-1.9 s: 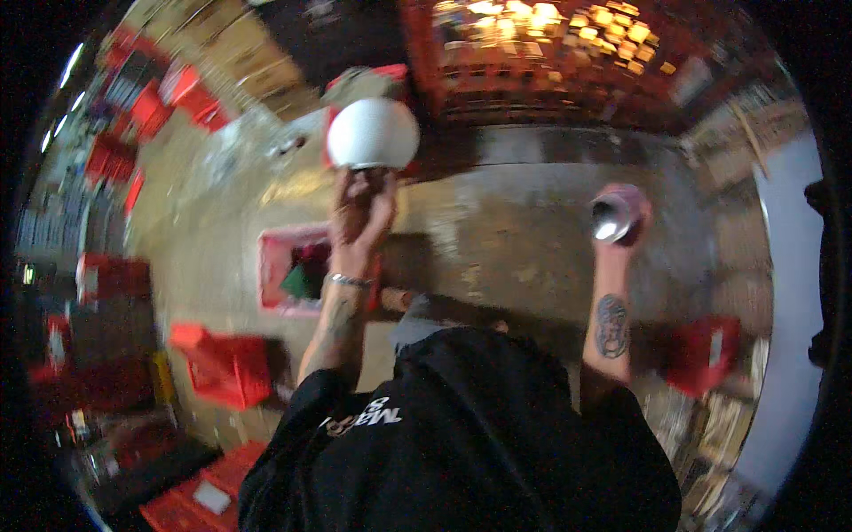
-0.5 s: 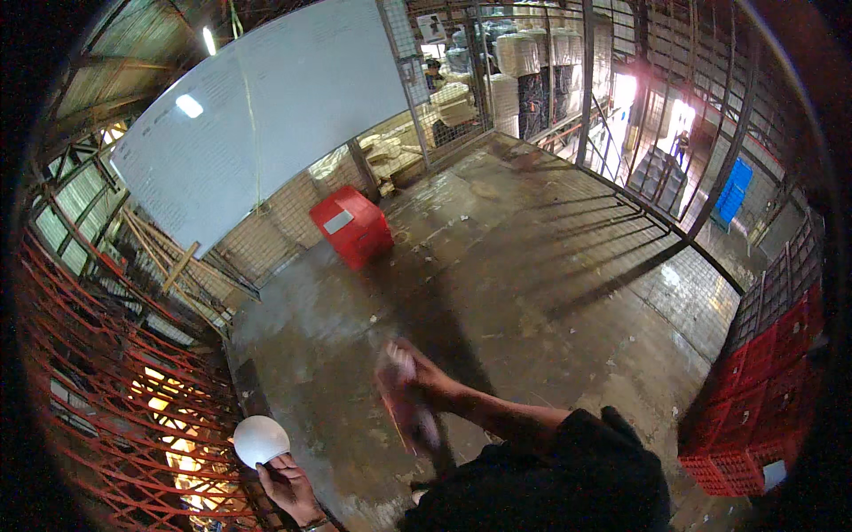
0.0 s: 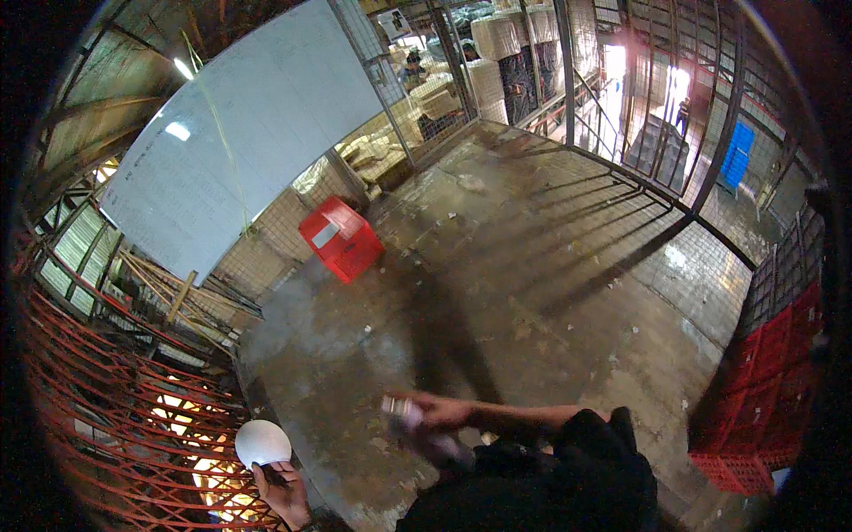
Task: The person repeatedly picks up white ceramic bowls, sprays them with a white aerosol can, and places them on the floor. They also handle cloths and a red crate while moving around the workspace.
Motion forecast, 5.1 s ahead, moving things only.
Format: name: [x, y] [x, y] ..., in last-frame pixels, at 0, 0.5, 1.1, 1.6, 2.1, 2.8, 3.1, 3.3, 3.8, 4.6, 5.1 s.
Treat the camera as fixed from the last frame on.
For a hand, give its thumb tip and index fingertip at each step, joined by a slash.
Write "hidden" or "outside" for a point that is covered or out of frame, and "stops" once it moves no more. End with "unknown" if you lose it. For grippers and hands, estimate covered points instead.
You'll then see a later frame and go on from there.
white aerosol spray can: [423, 431] [428, 400] [431, 411] [435, 280] [427, 386] [325, 380] [293, 391] [295, 455] [306, 383] [250, 405] [251, 398]
white ceramic bowl: [262, 446] [282, 462] [306, 483] [294, 482] [307, 476] [281, 506] [239, 493] [240, 495] [221, 454] [190, 446] [189, 431]
left hand: [253, 467]/[259, 454] [267, 480]/[275, 465] [297, 498]/[294, 486] [284, 500]/[285, 492] [293, 487]/[295, 481] [281, 525]/[281, 518] [243, 515]/[245, 505] [264, 509]/[246, 504] [214, 473]/[212, 457] [205, 444]/[199, 441] [213, 437]/[200, 427]
right hand: [412, 407]/[389, 384] [413, 381]/[406, 357] [412, 394]/[409, 374] [417, 259]/[444, 218] [409, 362]/[406, 326] [310, 349]/[305, 343] [271, 365]/[259, 363] [277, 429]/[268, 407] [297, 378]/[286, 346] [240, 411]/[223, 381] [237, 402]/[226, 373]

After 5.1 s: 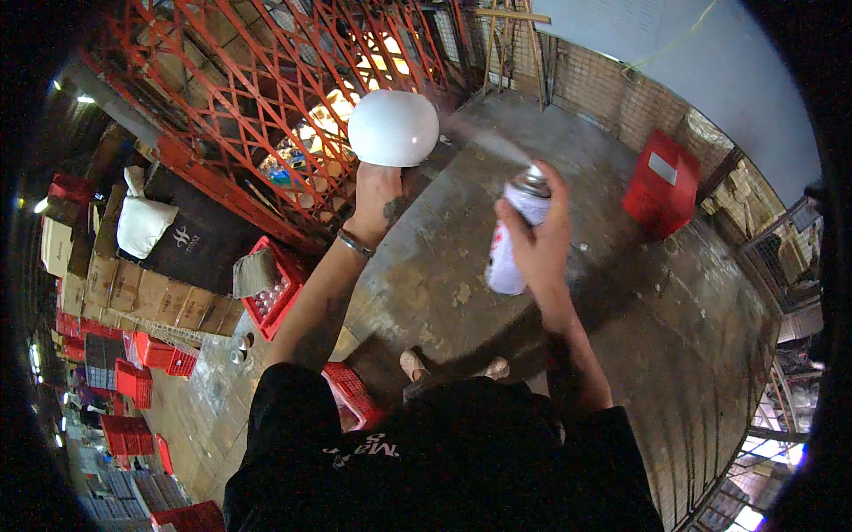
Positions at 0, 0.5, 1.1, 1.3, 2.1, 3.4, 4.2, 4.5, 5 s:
white aerosol spray can: [516, 233] [546, 254] [560, 251] [511, 236] [551, 269] [489, 253] [449, 244] [231, 198] [269, 248]
white ceramic bowl: [393, 129] [416, 123] [442, 110] [439, 117] [423, 117] [370, 140] [311, 160] [289, 191] [240, 236]
left hand: [408, 167]/[412, 145] [430, 155]/[433, 134] [406, 113]/[434, 102] [407, 118]/[438, 106] [427, 157]/[430, 143] [340, 149]/[366, 138] [316, 198]/[317, 192] [295, 225]/[298, 213] [251, 269]/[252, 259]
right hand: [498, 209]/[534, 173] [530, 224]/[570, 188] [549, 218]/[585, 188] [464, 245]/[531, 158] [547, 236]/[586, 200] [465, 254]/[523, 168] [419, 244]/[413, 150] [229, 211]/[179, 155] [265, 252]/[248, 210]

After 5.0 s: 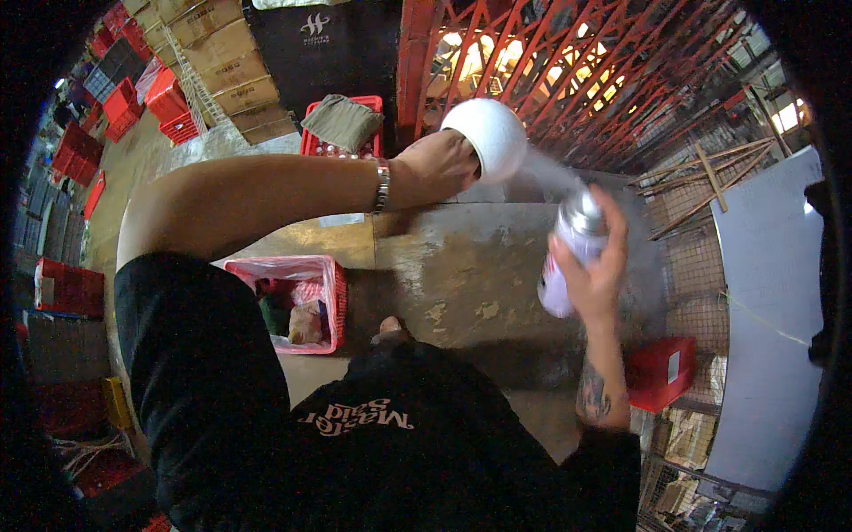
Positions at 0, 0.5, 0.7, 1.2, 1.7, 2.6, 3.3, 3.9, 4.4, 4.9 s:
white aerosol spray can: [571, 253] [484, 184] [465, 184] [359, 53] [306, 159] [314, 144] [372, 165] [343, 170] [360, 175] [349, 179]
white ceramic bowl: [485, 140] [293, 228] [280, 335] [223, 212] [268, 183] [280, 161] stops
black drawstring cloth pouch: hidden hidden hidden hidden hidden hidden [269, 312] [269, 312] [269, 312] [294, 331]
beige knitted cloth: [306, 323] [306, 323] [306, 323] [306, 323] [306, 323] [306, 323] [306, 323] [323, 344] [300, 316] [318, 315]
left hand: [450, 178]/[457, 166] [313, 241]/[313, 238] [295, 318]/[292, 328] [228, 216]/[232, 217] [276, 186]/[278, 188] [287, 201]/[284, 200] [340, 303]/[334, 307] [333, 324]/[332, 327] [310, 301]/[306, 306] [310, 337]/[307, 339]
right hand: [554, 240]/[594, 193] [474, 172]/[493, 131] [451, 171]/[453, 138] [350, 40]/[364, 22] [308, 160]/[318, 145] [311, 140]/[326, 130] [360, 170]/[358, 162] [332, 177]/[333, 171] [350, 181]/[348, 174] [341, 185]/[341, 179]

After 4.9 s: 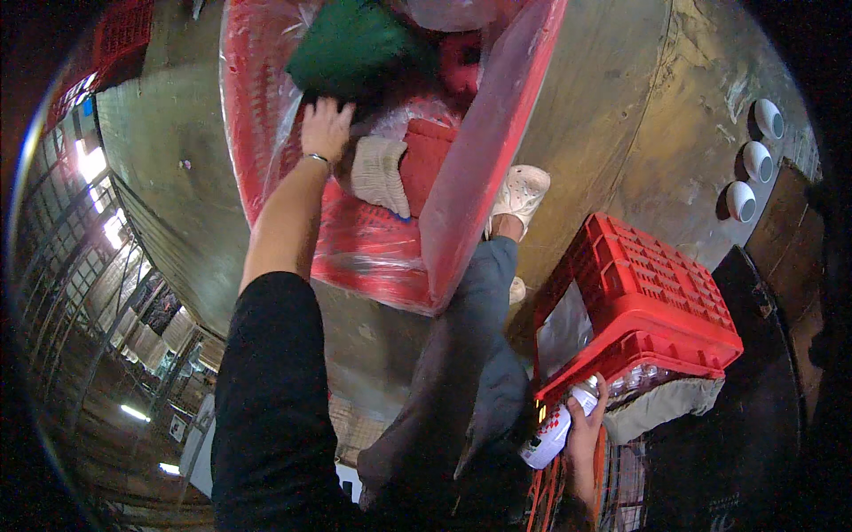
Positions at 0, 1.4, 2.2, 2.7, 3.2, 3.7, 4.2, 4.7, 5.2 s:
white aerosol spray can: [559, 424] outside outside outside outside outside outside outside outside
white ceramic bowl: hidden hidden hidden hidden outside outside outside [164, 507] hidden
black drawstring cloth pouch: [341, 104] outside outside outside outside outside outside outside outside
left hand: [340, 119]/[342, 107] outside outside/[274, 522] [265, 501]/[265, 492] outside/[283, 522] outside outside [136, 501]/[160, 503] [168, 493]/[156, 486]
right hand: [569, 401]/[594, 375] outside outside outside outside outside outside outside unknown

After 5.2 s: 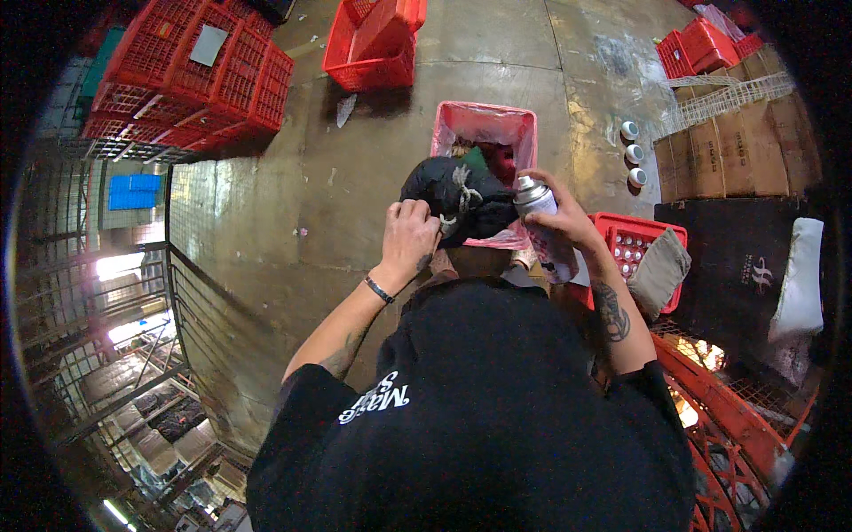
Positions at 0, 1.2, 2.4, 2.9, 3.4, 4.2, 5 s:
white aerosol spray can: [546, 230] [546, 215] [582, 236] [583, 244] [573, 251] [595, 267] [636, 224]
white ceramic bowl: hidden [462, 166] [474, 244] [468, 225] hidden hidden [535, 237]
black drawstring cloth pouch: [459, 199] [442, 171] [472, 228] [461, 213] [477, 229] [516, 225] [497, 200]
left hand: [442, 234]/[434, 227] [432, 145]/[448, 157] [450, 250]/[459, 233] [413, 208]/[419, 204] [463, 259]/[462, 245] [523, 255]/[520, 249] [471, 228]/[482, 216]
right hand: [528, 220]/[521, 174] [537, 239]/[507, 188] [578, 239]/[536, 199] [583, 249]/[534, 208] [589, 252]/[522, 210] [595, 283]/[548, 233] [652, 222]/[582, 162]

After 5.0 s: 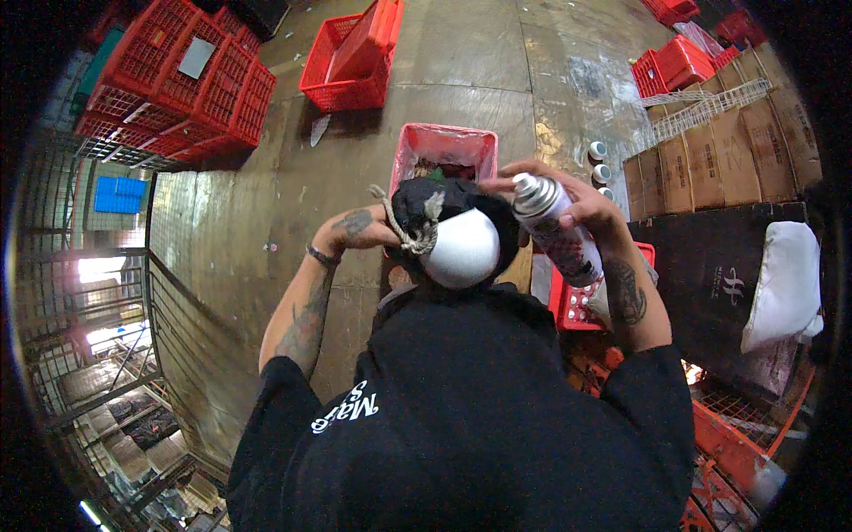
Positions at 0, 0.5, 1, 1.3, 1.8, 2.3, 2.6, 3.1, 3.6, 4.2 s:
white aerosol spray can: [555, 230] [558, 278] [536, 326] [558, 388] [531, 447] [456, 519] outside [399, 499] [415, 526] [391, 530]
white ceramic bowl: [459, 249] [488, 252] [478, 272] [458, 283] [468, 316] [494, 444] [511, 487] [539, 472] [521, 510] outside
black drawstring cloth pouch: [450, 219] [437, 236] [432, 235] [429, 234] [429, 234] [429, 234] [429, 234] [429, 234] hidden hidden
left hand: [405, 242]/[418, 231] [419, 220]/[424, 221] [483, 244]/[495, 239] [439, 239]/[472, 263] [437, 287]/[472, 291] [469, 420]/[489, 430] [506, 450]/[519, 478] [476, 484]/[513, 482] [484, 491]/[509, 507] [520, 517]/[517, 525]
right hand: [568, 226]/[502, 173] [572, 275]/[527, 227] [581, 319]/[533, 254] [592, 377]/[579, 339] [559, 453]/[554, 419] outside/[485, 516] outside [416, 508]/[436, 521] [438, 530]/outside outside

